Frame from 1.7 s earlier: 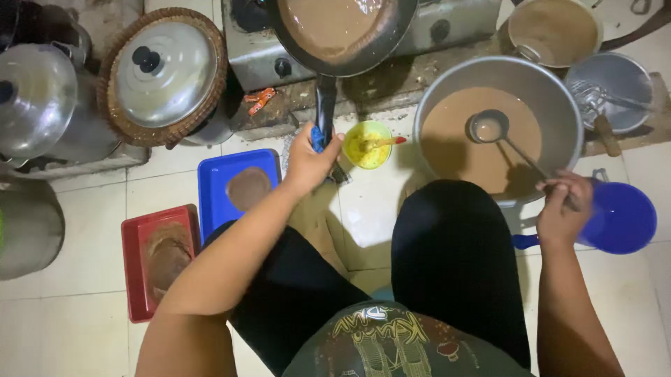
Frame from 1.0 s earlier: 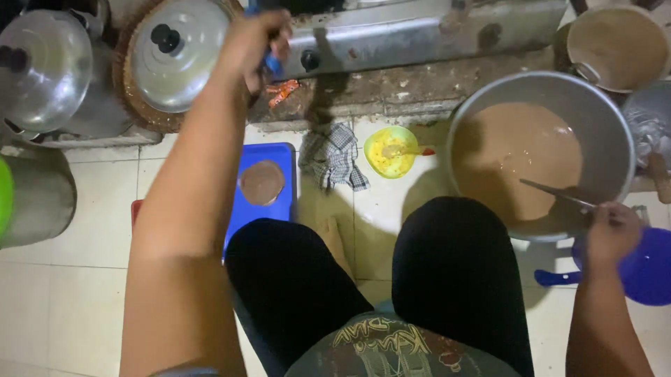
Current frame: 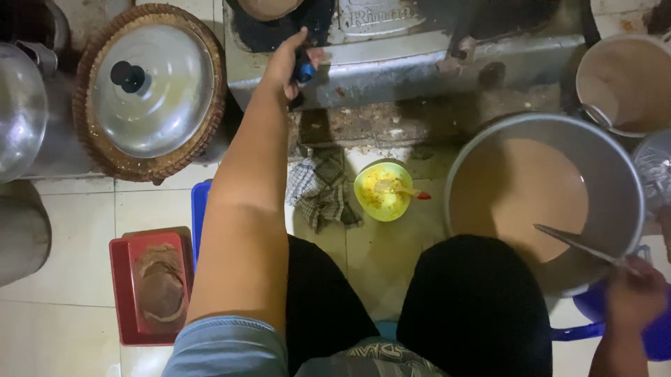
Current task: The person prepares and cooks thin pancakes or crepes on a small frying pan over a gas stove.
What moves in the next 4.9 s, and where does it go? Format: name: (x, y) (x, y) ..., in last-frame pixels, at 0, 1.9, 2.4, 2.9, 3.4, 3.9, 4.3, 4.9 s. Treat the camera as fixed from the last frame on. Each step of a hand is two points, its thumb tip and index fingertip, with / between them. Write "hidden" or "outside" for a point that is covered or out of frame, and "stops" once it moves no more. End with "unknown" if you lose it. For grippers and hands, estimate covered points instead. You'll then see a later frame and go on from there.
frying pan with black handle: hidden hidden (245, 150) (238, 169) (235, 168) (218, 160) (235, 173) (153, 156)
thin brown crepe: hidden hidden (251, 150) hidden hidden hidden hidden (242, 173)
left hand: (305, 30)/(314, 46) (354, 310)/(359, 283) (356, 306)/(368, 291) (381, 314)/(388, 305) (362, 354)/(368, 349) (398, 354)/(403, 352) (425, 296)/(430, 299) (250, 245)/(253, 248)

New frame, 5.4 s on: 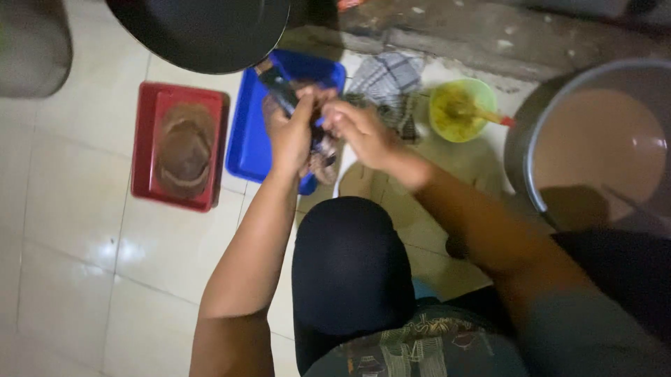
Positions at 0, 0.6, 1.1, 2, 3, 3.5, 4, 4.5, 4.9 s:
frying pan with black handle: (199, 16) (300, 10) (346, 12) (346, 3) outside outside outside outside outside
metal ladle: (634, 204) (634, 204) (634, 204) (634, 204) (634, 204) (634, 204) (634, 204) (634, 204) (632, 227)
basting brush with red tip: (482, 113) (459, 105) (364, 38) (356, 75) outside (463, 79) (478, 132) stops
left hand: (311, 92)/(326, 91) (317, 128)/(313, 144) (330, 127)/(328, 140) (324, 122)/(321, 141) (323, 112)/(319, 111) (309, 91)/(299, 94) (264, 55)/(254, 56) outside/(386, 26) (459, 66)/(452, 84)
right hand: (336, 112)/(329, 110) (479, 110)/(479, 95) (422, 28)/(410, 13) (394, 68)/(384, 58) outside (465, 102)/(458, 94) (596, 67)/(602, 57) outside outside

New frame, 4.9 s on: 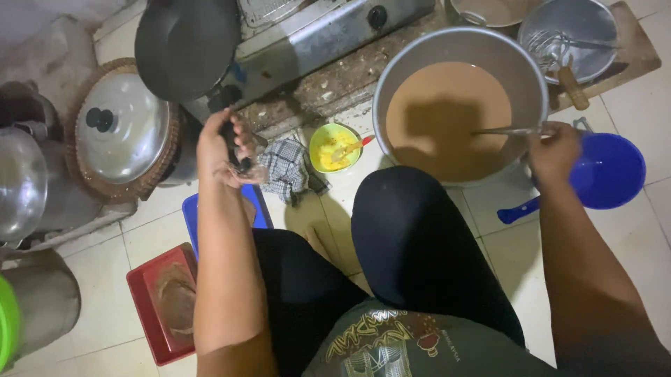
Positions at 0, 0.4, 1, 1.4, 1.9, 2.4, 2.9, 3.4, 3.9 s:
frying pan with black handle: (187, 44) (186, 29) (213, 44) (226, 60) (234, 69) (243, 69) (270, 74) (288, 70) (300, 70)
metal ladle: (511, 131) (440, 114) (448, 134) (464, 117) (432, 104) (423, 118) (464, 112) (499, 92) (512, 87)
left hand: (224, 109)/(229, 119) (236, 108)/(239, 119) (251, 117)/(252, 127) (252, 123)/(254, 133) (257, 128)/(257, 137) (260, 126)/(261, 134) (276, 129)/(276, 134) (285, 127)/(280, 129) (292, 124)/(290, 129)
right hand: (527, 133)/(548, 120) (450, 142)/(443, 132) (442, 153)/(432, 136) (456, 139)/(454, 135) (427, 142)/(432, 133) (427, 144)/(428, 139) (472, 114)/(467, 118) (553, 101)/(538, 112) (584, 92)/(570, 101)

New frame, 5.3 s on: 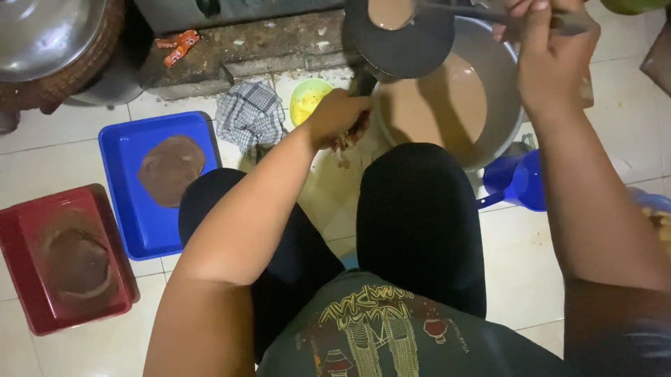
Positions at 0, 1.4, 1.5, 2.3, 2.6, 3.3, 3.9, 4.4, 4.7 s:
frying pan with black handle: (401, 26) (357, 12) (349, 24) (375, 56) (365, 21) (331, 88) (365, 16) outside (315, 36)
metal ladle: (456, 13) (525, 66) (516, 83) (516, 126) (501, 129) (485, 130) (498, 134) (487, 131) (483, 135)
left hand: (371, 103)/(365, 118) (339, 106)/(330, 116) (329, 109)/(320, 121) (361, 142)/(352, 155) (356, 127)/(348, 139) (304, 129)/(295, 139) (373, 134)/(368, 130) (315, 92)/(297, 99) (283, 97)/(270, 113)
right hand: (547, 4)/(525, 24) (627, 121)/(610, 112) (609, 128)/(593, 126) (583, 154)/(569, 155) (570, 155)/(556, 157) (559, 155)/(544, 157) (563, 160)/(548, 161) (555, 158)/(540, 161) (550, 161)/(536, 162)

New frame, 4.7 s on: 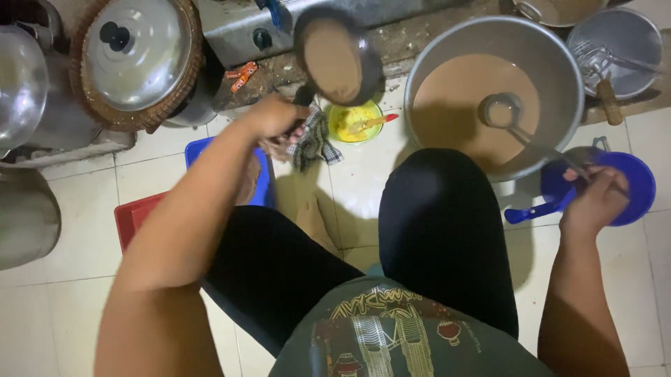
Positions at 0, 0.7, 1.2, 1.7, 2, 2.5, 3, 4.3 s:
frying pan with black handle: (335, 58) (340, 15) (355, 5) outside outside outside outside outside
metal ladle: (533, 141) (512, 152) (518, 159) (532, 78) stops
left hand: (308, 114)/(297, 128) (342, 143)/(330, 147) (342, 124)/(331, 129) (405, 47)/(420, 55) (449, 8)/(456, 6) (386, 192)/(391, 155) (364, 169)/(361, 142) (339, 172)/(350, 149)
right hand: (610, 169)/(591, 171) (537, 169)/(539, 164) (551, 165)/(557, 162) (418, 123)/(416, 108) (443, 51)/(440, 48) outside outside outside

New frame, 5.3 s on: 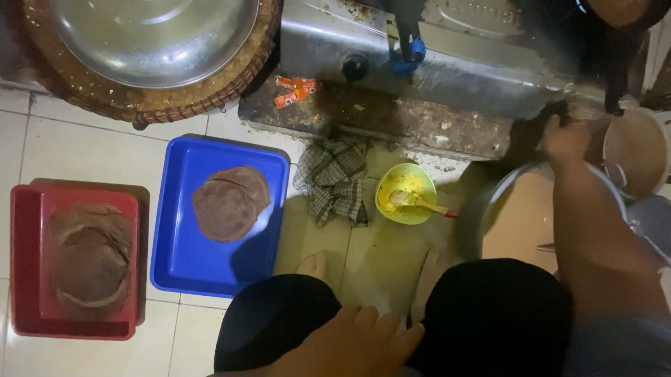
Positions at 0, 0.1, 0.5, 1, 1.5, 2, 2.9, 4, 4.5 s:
red plastic tray with crepes: (74, 261) (74, 261) (74, 261) (74, 261) (74, 261) (74, 261) (74, 261) (87, 254) (128, 210)
blue plastic tray: (220, 217) (220, 217) (220, 217) (220, 217) (220, 217) (220, 217) (220, 217) (247, 215) (279, 218)
thin brown crepe: (226, 207) (226, 207) (226, 207) (226, 207) (226, 207) (226, 207) (226, 207) (253, 208) (280, 210)
left hand: (401, 373)/(414, 331) (401, 372)/(414, 330) (399, 371)/(413, 330) (402, 363)/(420, 328) (405, 368)/(422, 323) outside (222, 304)/(228, 299) (129, 311)/(113, 305) (156, 282)/(134, 273)
right hand: (554, 116)/(561, 120) (555, 114)/(560, 119) (557, 115)/(562, 117) (564, 111)/(566, 119) (573, 128)/(584, 125) (664, 156)/(670, 155) (321, 290)/(321, 281) (291, 258)/(306, 244) (332, 254)/(345, 237)

